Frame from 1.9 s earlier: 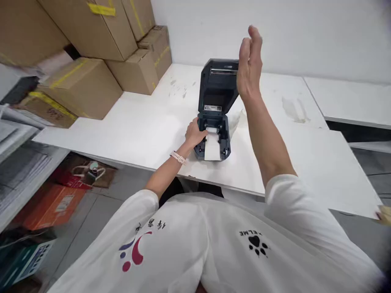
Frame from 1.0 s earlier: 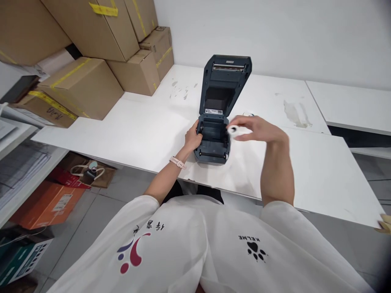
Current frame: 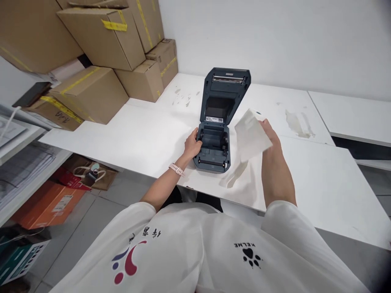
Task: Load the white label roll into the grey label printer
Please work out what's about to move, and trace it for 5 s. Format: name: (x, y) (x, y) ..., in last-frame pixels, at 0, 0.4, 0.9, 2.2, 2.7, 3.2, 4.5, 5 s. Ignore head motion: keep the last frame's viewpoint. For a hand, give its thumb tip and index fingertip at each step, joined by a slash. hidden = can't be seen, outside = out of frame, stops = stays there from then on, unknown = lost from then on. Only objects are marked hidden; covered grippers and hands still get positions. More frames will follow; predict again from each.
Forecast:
grey label printer: (215, 127) (215, 122) (214, 124) (214, 143) (213, 143) (214, 143) (215, 130) (215, 125)
large white label roll: (255, 122) (211, 136) stops
left hand: (200, 143)/(197, 127) (200, 143)/(196, 125) (201, 143)/(200, 126) (192, 143)/(188, 137) (203, 149)/(198, 141) (205, 170)/(200, 182) (200, 133)/(196, 123) (201, 143)/(203, 132)
right hand: (244, 122)/(240, 116) (209, 146)/(206, 134) (206, 159)/(202, 148) (233, 146)/(222, 136) (226, 156)/(224, 141) (226, 156)/(223, 142) (237, 121)/(258, 98) (223, 106)/(227, 90)

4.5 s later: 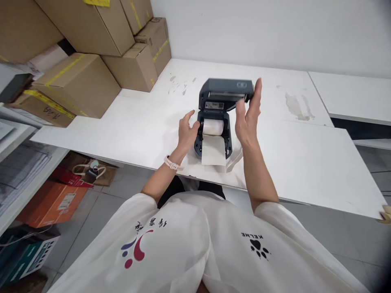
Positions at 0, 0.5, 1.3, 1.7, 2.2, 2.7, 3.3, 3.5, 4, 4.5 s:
small white label roll: (251, 138) (251, 138) (251, 138) (251, 138) (250, 134) (209, 128) (211, 130) stops
large white label roll: (213, 127) (213, 127) (257, 98) (249, 115) stops
left hand: (200, 122)/(196, 112) (202, 133)/(203, 121) (201, 133)/(202, 121) (200, 133)/(203, 121) (201, 134)/(201, 121) (202, 133)/(202, 122) (210, 130)/(204, 120) (210, 130)/(203, 119) (212, 139)/(196, 124) (209, 148)/(195, 132)
right hand: (239, 106)/(262, 78) (224, 91)/(227, 72) (248, 107)/(254, 86) (246, 119)/(254, 105) (244, 139)/(239, 129) (212, 130)/(206, 122) (213, 148)/(207, 143) (213, 148)/(206, 144) (213, 149)/(210, 145) (268, 48)/(241, 54)

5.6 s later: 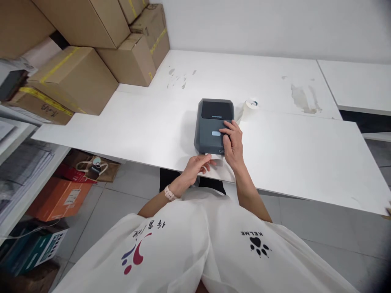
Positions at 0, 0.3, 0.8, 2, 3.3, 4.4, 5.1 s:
grey label printer: (214, 127) (214, 127) (214, 127) (215, 109) stops
small white label roll: hidden hidden hidden (213, 124) (252, 129) stops
large white label roll: (250, 108) (250, 108) (250, 108) (250, 108) (229, 106) (213, 123) (213, 123)
left hand: (212, 157)/(212, 166) (213, 157)/(211, 165) (179, 141)/(182, 143) (198, 129)/(197, 112) (198, 127)/(197, 113) (204, 128)/(196, 121) (207, 137)/(196, 126)
right hand: (226, 137)/(219, 131) (221, 140)/(215, 135) (226, 145)/(235, 124) (220, 132)/(213, 123) (225, 123)/(221, 109) (205, 153)/(204, 143) (198, 157)/(203, 149)

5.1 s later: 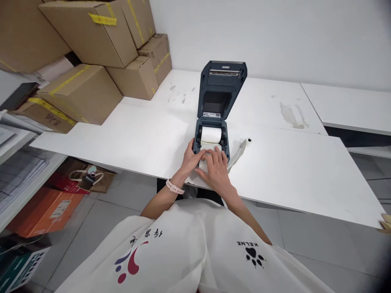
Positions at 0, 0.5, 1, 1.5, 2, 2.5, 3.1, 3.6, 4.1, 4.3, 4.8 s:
grey label printer: (213, 121) (214, 122) (213, 122) (213, 122) (212, 134) (213, 138) (213, 139) (212, 139) (213, 140) (214, 135) (213, 122)
left hand: (205, 148)/(195, 137) (205, 149)/(196, 137) (205, 149)/(197, 137) (206, 149)/(197, 137) (192, 143)/(186, 136) (205, 147)/(192, 136) (203, 165)/(202, 174) (196, 159)/(197, 168) (193, 153)/(194, 142) (193, 138)/(195, 127) (199, 139)/(197, 131)
right hand: (197, 167)/(202, 160) (194, 168)/(203, 158) (192, 167)/(204, 156) (242, 105)/(243, 97) (246, 113)/(229, 114) (223, 152)/(216, 143) (224, 153)/(217, 145) (215, 152)/(212, 147) (230, 157)/(231, 142) (240, 139)/(242, 120) (227, 89)/(234, 69)

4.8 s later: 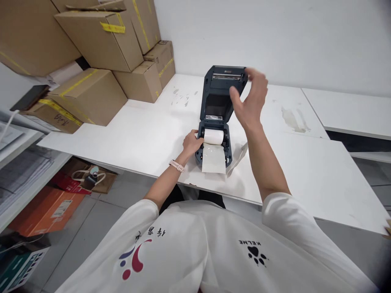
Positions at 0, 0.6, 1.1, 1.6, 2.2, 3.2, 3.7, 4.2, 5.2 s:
grey label printer: (216, 124) (215, 121) (215, 124) (215, 124) (215, 124) (214, 123) (218, 125) (216, 140) (216, 142)
small white label roll: (250, 143) (250, 143) (250, 143) (248, 145) (209, 140) (213, 140) stops
large white label roll: (214, 137) (229, 128) (250, 125) (247, 126) stops
left hand: (202, 141)/(200, 133) (200, 140)/(200, 134) (201, 140)/(200, 133) (201, 141)/(200, 133) (202, 141)/(199, 133) (210, 148)/(200, 139) (210, 158)/(199, 142) unknown
right hand: (230, 92)/(237, 73) (228, 137)/(225, 111) (246, 126)/(254, 111) (244, 149)/(241, 141) (212, 146)/(206, 141) (213, 165)/(212, 154) (262, 65)/(240, 65) (224, 159)/(219, 145) (216, 156)/(215, 148)

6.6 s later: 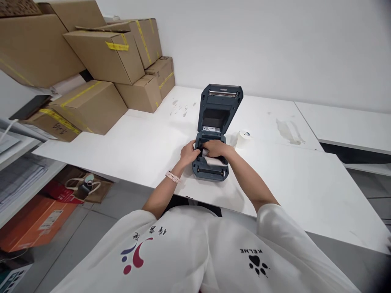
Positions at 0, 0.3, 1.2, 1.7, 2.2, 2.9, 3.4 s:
small white label roll: (207, 152) (251, 155) (247, 158) (247, 158) (247, 158) (247, 158) hidden
large white label roll: (243, 139) (243, 139) (246, 126) (208, 147) stops
left hand: (197, 152)/(198, 142) (197, 152)/(197, 141) (198, 152)/(198, 142) (198, 153)/(198, 143) (198, 152)/(197, 142) (204, 170)/(194, 156) (204, 169)/(194, 155)
right hand: (209, 154)/(203, 151) (246, 160)/(241, 153) (236, 140)/(231, 127) (207, 156)/(203, 145) (201, 176)/(198, 163) (214, 161)/(210, 157) (250, 109)/(237, 95)

